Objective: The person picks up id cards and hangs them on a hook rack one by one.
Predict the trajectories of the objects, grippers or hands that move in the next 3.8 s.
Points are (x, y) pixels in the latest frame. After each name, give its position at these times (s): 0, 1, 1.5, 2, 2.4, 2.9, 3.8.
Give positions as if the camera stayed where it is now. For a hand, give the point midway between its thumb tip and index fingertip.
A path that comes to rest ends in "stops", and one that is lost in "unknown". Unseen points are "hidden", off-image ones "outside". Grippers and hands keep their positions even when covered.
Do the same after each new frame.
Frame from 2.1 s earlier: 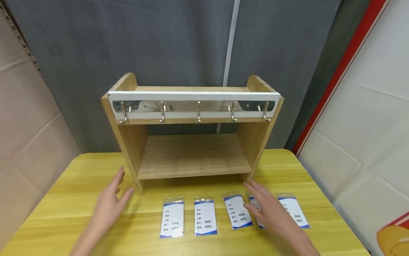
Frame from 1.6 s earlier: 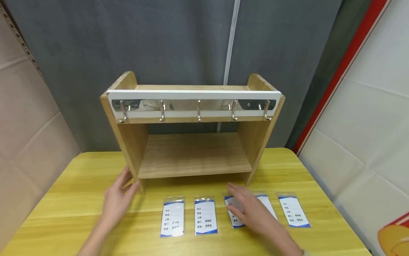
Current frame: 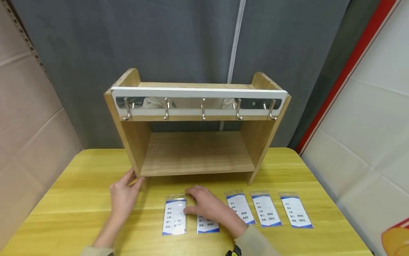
right hand: (183, 203) (179, 204) (180, 204) (179, 207) (179, 207) (179, 203) (178, 194)

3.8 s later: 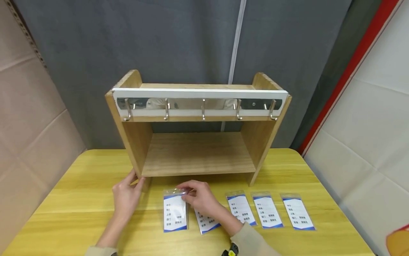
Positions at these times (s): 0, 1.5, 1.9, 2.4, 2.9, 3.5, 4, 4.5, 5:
blue and white ID card in clear sleeve: (175, 211) (162, 190) (156, 178) (151, 172) (139, 161) (124, 149) (119, 144) (122, 145) (124, 143)
right hand: (179, 194) (166, 175) (162, 165) (157, 157) (147, 145) (133, 131) (131, 123) (131, 120) (134, 120)

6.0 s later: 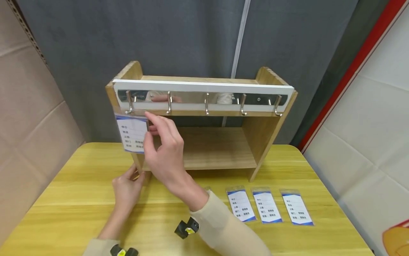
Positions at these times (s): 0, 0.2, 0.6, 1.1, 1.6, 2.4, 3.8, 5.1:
right hand: (144, 123) (149, 126) (161, 132) (175, 144) (192, 155) (211, 172) (205, 192) (206, 197)

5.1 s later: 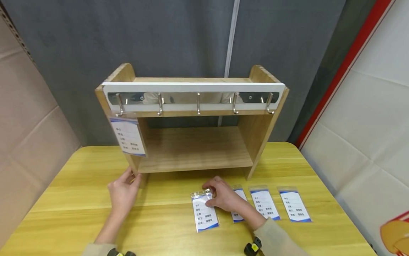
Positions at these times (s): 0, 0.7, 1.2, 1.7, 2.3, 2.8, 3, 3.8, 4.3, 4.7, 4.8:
blue and white ID card in clear sleeve: (204, 211) (204, 212) (202, 211) (199, 204) (193, 197) (181, 182) (175, 181) (169, 170) (164, 159) (161, 147) (159, 145)
right hand: (203, 198) (202, 197) (203, 193) (200, 188) (194, 181) (185, 165) (180, 163) (175, 152) (172, 142) (170, 129) (170, 126)

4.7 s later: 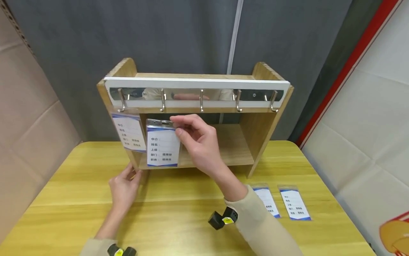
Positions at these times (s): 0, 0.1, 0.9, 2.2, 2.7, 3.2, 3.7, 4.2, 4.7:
blue and white ID card in clear sleeve: (163, 144) (162, 142) (161, 134) (165, 129) stops
right hand: (173, 126) (172, 123) (165, 116) (177, 120) (187, 133) (197, 149) (213, 159) (228, 173) (235, 185)

